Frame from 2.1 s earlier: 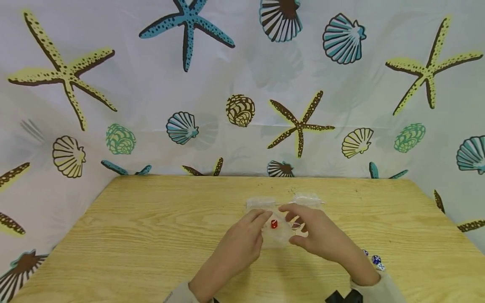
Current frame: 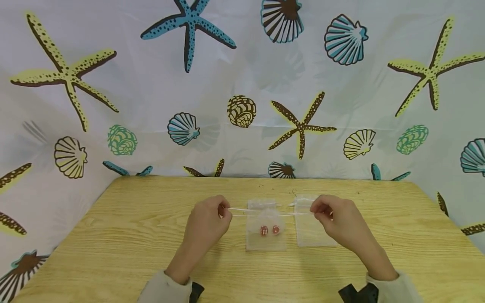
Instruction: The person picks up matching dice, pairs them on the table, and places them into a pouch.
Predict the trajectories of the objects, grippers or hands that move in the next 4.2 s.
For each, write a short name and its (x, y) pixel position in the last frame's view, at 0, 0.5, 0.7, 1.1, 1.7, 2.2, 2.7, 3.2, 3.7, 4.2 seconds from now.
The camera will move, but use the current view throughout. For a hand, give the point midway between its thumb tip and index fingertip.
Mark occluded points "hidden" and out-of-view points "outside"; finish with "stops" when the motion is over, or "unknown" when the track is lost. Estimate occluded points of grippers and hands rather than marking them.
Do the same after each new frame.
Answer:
sheer white drawstring pouch: (268, 226) (262, 233) (261, 234) (236, 236) (204, 239) (212, 222) (217, 221) (221, 216) stops
red die: (264, 231) (260, 242) (259, 241) (233, 242) (209, 252) (213, 239) stops
red die: (276, 230) (273, 241) (272, 240) (248, 239) (224, 248) (227, 240) (229, 238) (229, 238) (229, 238) hidden
left hand: (217, 204) (214, 200) (209, 198) (187, 195) (167, 192) (178, 190) (187, 213) (189, 215) (215, 210) (239, 230)
right hand: (293, 207) (297, 203) (293, 200) (272, 199) (244, 198) (241, 194) (233, 207) (238, 206) (263, 209) (287, 219)

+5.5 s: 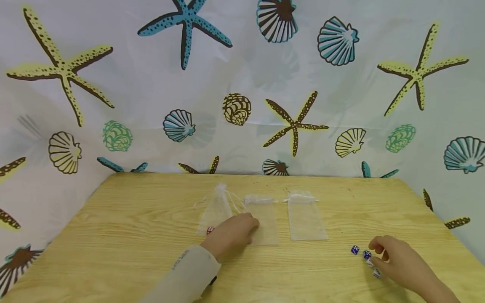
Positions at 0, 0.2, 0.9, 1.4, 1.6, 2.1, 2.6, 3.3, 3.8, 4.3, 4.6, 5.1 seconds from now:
white die: (377, 273) (376, 272) (376, 271) (355, 260) (339, 258) (294, 256) (268, 263) (266, 267) stops
right hand: (343, 245) (345, 253) (347, 260) (329, 252) (313, 251) (275, 248) (252, 254) (259, 252) (293, 249) (323, 247) (334, 244) (339, 244)

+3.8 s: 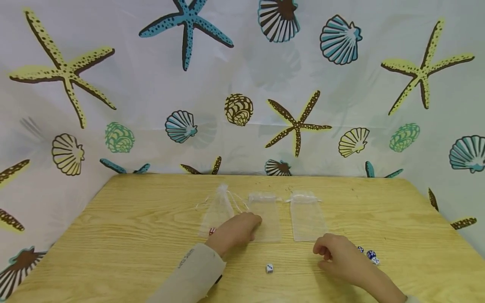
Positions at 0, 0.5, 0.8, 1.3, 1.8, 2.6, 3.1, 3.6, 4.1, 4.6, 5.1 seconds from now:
white die: (375, 261) hidden hidden hidden (375, 259) (350, 259) (316, 256) (287, 259) (277, 260) stops
right hand: (296, 250) (327, 248) (338, 245) (343, 245) (347, 249) (325, 250) (294, 248) (269, 249) (260, 251) (261, 252) (263, 240)

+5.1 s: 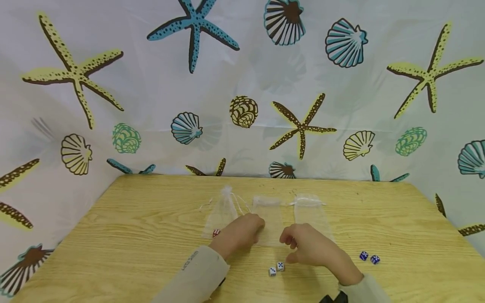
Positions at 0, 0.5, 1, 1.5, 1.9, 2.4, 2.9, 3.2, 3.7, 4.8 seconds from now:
sheer white drawstring pouch: (269, 222) (269, 227) (276, 212) (277, 210) (280, 212) (282, 211) (288, 215) (287, 218) (276, 220) (279, 209)
left hand: (243, 227) (241, 222) (250, 210) (253, 211) (257, 212) (258, 215) (263, 208) (245, 187) (246, 188) (255, 204)
right hand: (266, 242) (264, 215) (272, 194) (278, 185) (276, 187) (276, 189) (280, 186) (277, 187) (271, 190) (271, 195)

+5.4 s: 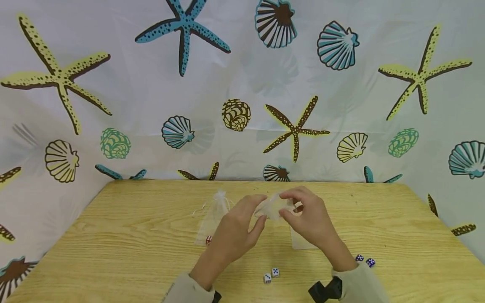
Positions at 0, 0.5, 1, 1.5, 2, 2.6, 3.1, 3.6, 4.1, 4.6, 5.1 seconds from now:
sheer white drawstring pouch: (273, 208) (269, 213) (266, 213) (264, 212) (263, 217) (264, 218) (263, 218) (264, 218) (266, 220) (270, 223) (271, 224)
white die: (275, 273) (275, 273) (275, 273) (275, 273) (275, 273) (275, 273) (273, 272) (276, 259) (276, 228) (276, 228) (271, 223)
left hand: (252, 201) (250, 206) (247, 209) (244, 209) (241, 210) (242, 211) (243, 211) (244, 212) (247, 215) (252, 218) (252, 217)
right hand: (263, 199) (256, 205) (258, 203) (255, 205) (253, 212) (255, 242) (259, 260) (259, 249) (258, 223) stops

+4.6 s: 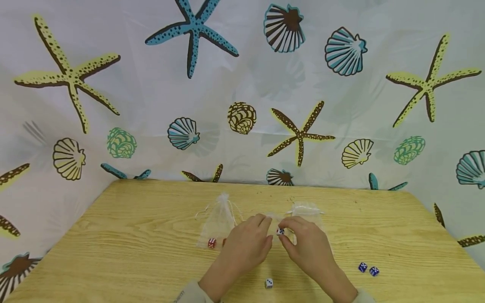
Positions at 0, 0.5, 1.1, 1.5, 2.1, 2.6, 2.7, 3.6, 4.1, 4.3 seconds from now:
sheer white drawstring pouch: (274, 226) (275, 227) (273, 227) (273, 226) (267, 234) (267, 230) (267, 230) (270, 228) stops
white die: (269, 283) (269, 283) (269, 283) (269, 283) (269, 282) (270, 277) (270, 273) (277, 237) (277, 238) (275, 244)
white die: (280, 231) (275, 227) (268, 222) (269, 222) hidden hidden hidden hidden hidden hidden
left hand: (256, 221) (256, 220) (251, 218) (249, 215) (244, 225) (245, 218) (245, 218) (251, 225) stops
right hand: (263, 224) (266, 225) (261, 233) (253, 261) (254, 272) (254, 267) (255, 264) (258, 229) stops

